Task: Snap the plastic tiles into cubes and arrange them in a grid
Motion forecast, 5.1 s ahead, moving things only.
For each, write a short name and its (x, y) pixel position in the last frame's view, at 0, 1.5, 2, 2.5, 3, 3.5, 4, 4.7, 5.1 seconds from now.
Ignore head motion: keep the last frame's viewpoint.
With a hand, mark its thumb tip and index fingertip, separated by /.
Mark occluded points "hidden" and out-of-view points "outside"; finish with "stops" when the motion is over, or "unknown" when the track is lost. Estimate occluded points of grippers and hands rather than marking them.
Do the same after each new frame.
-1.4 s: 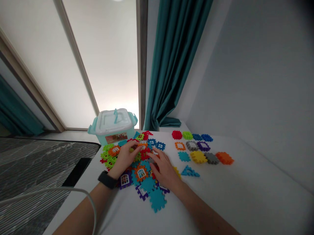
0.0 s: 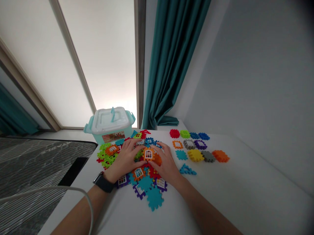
right hand: (150, 160)/(151, 147) (154, 158)/(149, 155) (159, 151)/(155, 150) (157, 151)/(154, 152) (157, 151)/(155, 151) (157, 152)/(155, 154) (155, 156)/(152, 156) (152, 161)/(149, 151) (152, 160)/(150, 152)

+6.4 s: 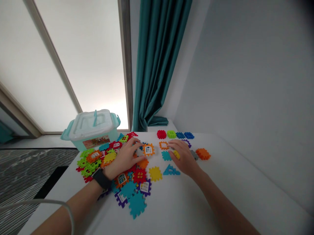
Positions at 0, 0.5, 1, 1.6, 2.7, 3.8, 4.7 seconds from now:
orange tile with white window: (149, 150) (164, 143) stops
lime green four-pane tile: (119, 161) (119, 161) (119, 161) (119, 161) (119, 161) (119, 161) (111, 163)
left hand: (145, 156)/(145, 147) (162, 147)/(161, 141) (162, 148)/(161, 142) (162, 149)/(160, 143) (158, 147)/(157, 143) (115, 155)/(117, 153) (121, 168)/(117, 159)
right hand: (170, 151)/(166, 148) (181, 150)/(177, 146) (182, 150)/(178, 146) (183, 149)/(178, 145) (177, 152)/(173, 148) (161, 160)/(157, 157) (138, 173)/(133, 163)

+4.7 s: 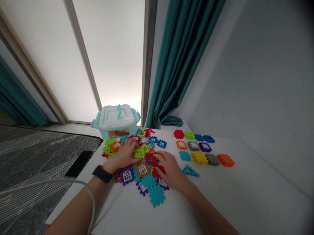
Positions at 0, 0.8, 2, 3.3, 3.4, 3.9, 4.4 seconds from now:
lime green four-pane tile: (139, 153) (155, 161) (159, 159) (156, 162) (156, 162) (158, 160) (159, 161)
left hand: (141, 160)/(138, 151) (157, 170)/(155, 156) (151, 163)/(153, 158) (151, 155)/(150, 159) (151, 154)/(150, 159) (153, 167)/(155, 155) (153, 166)/(155, 155)
right hand: (157, 167)/(152, 157) (158, 170)/(156, 155) (164, 167)/(162, 155) (162, 168)/(158, 155) (162, 168)/(159, 155) (164, 168)/(161, 155) (163, 169)/(161, 156)

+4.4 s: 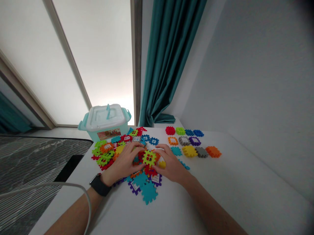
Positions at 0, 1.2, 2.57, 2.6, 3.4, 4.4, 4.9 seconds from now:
left hand: (144, 164)/(145, 152) (140, 158)/(144, 156) (140, 159)/(141, 159) (140, 158)/(141, 159) (140, 158)/(142, 157) (144, 164)/(145, 153) (144, 162)/(145, 151)

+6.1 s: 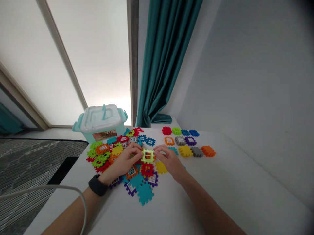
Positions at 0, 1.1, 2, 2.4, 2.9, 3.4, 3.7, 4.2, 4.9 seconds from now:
lime green four-pane tile: (148, 156) (144, 158) (165, 148) (180, 138) (177, 130) stops
left hand: (142, 152)/(141, 159) (142, 165)/(139, 154) (155, 154)/(156, 149) (161, 158)/(162, 154) (159, 157)/(162, 153) stops
right hand: (155, 152)/(155, 156) (148, 166)/(144, 155) (167, 154)/(165, 147) (182, 142)/(181, 138) (180, 132)/(178, 128) (178, 132)/(176, 128) stops

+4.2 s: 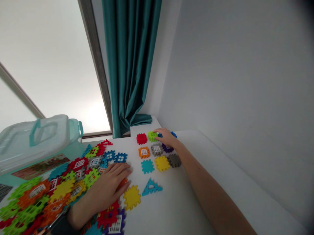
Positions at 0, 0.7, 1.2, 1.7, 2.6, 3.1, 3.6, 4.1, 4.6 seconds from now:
lime green four-pane tile: (92, 177) (92, 177) (92, 177) (92, 177) (92, 177) (92, 179) (88, 185) (101, 196) (104, 196)
left hand: (128, 182)/(133, 174) (128, 182)/(133, 174) (124, 178)/(127, 172) (87, 183)/(91, 179) (74, 188)/(77, 188) (74, 189)/(78, 187) (86, 197)/(85, 178) (97, 212)/(96, 191) (96, 212)/(97, 191)
right hand: (154, 138)/(152, 134) (152, 139)/(150, 134) (137, 153)/(134, 148) (119, 175)/(114, 171) (103, 175)/(89, 179) (103, 178)/(96, 179) (97, 191)/(88, 190) (108, 208)/(101, 186) (109, 208)/(103, 188)

